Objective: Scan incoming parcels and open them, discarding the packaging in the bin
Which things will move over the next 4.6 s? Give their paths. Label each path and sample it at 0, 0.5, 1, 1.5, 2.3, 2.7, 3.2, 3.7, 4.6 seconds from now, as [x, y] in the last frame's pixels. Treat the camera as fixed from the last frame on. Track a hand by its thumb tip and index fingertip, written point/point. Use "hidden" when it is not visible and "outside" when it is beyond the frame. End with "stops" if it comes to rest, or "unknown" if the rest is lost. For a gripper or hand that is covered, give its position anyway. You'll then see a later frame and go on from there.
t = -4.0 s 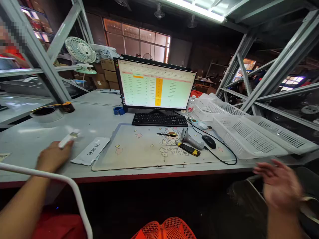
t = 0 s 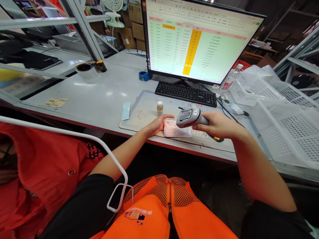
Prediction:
grey barcode scanner: [191, 118] [214, 117] [214, 119] [218, 124] stops
white sachet with black characters: [177, 129] [181, 133] [181, 134] [178, 135] [177, 137] [177, 129] [177, 128] [177, 127] [180, 126]
left hand: [170, 115]/[174, 117] [175, 148]/[181, 141] [177, 149]/[180, 142] [175, 152]/[180, 141] [174, 154]/[180, 141] [175, 148]/[179, 133] [175, 144]/[177, 132] [172, 136]/[174, 134] [169, 130]/[170, 131]
right hand: [193, 127]/[193, 126] [212, 123]/[216, 119] [206, 126]/[207, 119] [183, 141]/[180, 135] [184, 140]/[177, 135] [242, 124]/[244, 118] [232, 128]/[234, 122] [234, 128]/[236, 122] [236, 128]/[237, 123]

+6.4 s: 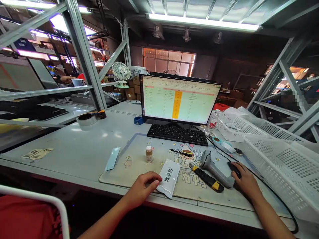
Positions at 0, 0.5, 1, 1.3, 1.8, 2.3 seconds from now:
small white-capped bottle: [149, 154] [150, 153] [195, 176] [267, 162] outside outside
white sachet with black characters: [168, 177] [172, 173] [172, 173] [173, 173] [188, 198] [286, 160]
light blue flat packet: [113, 159] [113, 159] [113, 159] [113, 159] [113, 159] [115, 152]
left hand: [159, 180]/[162, 182] [150, 152]/[140, 141] [196, 181]/[195, 175] [174, 190]/[175, 166] [177, 196]/[183, 191] [121, 152]/[110, 152]
right hand: [233, 170]/[231, 163] [232, 171]/[232, 163] [201, 183]/[199, 169] [268, 163]/[268, 164] [202, 210]/[198, 194] [251, 156]/[248, 158]

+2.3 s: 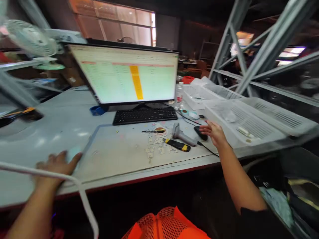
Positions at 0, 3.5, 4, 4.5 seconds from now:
right hand: [208, 120]/[207, 122] [111, 164]/[122, 147] [101, 171]/[105, 156] [189, 135]/[192, 126]

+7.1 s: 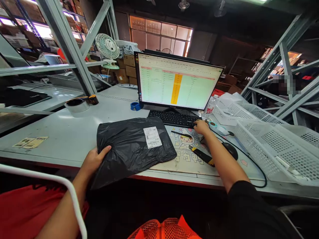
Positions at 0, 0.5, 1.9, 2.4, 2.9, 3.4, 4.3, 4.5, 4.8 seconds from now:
black and yellow utility knife: [202, 155] [202, 155] [191, 148] [199, 149] [207, 156] stops
black plastic mailer bag: [134, 147] [136, 146] [151, 161] [153, 160] [149, 163] [148, 162] [144, 173] [144, 174] [137, 174]
left hand: [110, 146]/[110, 147] [111, 146]/[111, 145] [109, 178]/[124, 175] [159, 153]/[157, 151] [159, 157]/[157, 159] [162, 165]/[155, 169] [139, 173]/[142, 158] [144, 171]/[140, 151] [131, 174]/[126, 147]
right hand: [195, 126]/[195, 122] [189, 125]/[189, 123] [189, 150]/[185, 150] [193, 147]/[191, 142] [157, 148]/[153, 143] [152, 149]/[152, 144] [152, 142]/[153, 144] [155, 145]/[155, 147] [158, 144]/[158, 145]

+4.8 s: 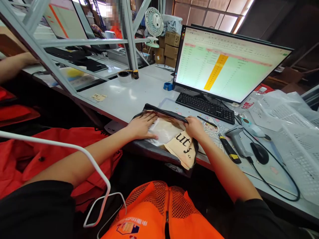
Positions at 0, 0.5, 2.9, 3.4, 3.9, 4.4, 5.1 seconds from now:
cream garment in plastic bag: [162, 131] [153, 127] hidden hidden [170, 134] [171, 139] [174, 136]
left hand: [158, 137]/[158, 116] [168, 138]/[167, 136] unknown
right hand: [184, 121]/[183, 123] [161, 114]/[161, 113] unknown

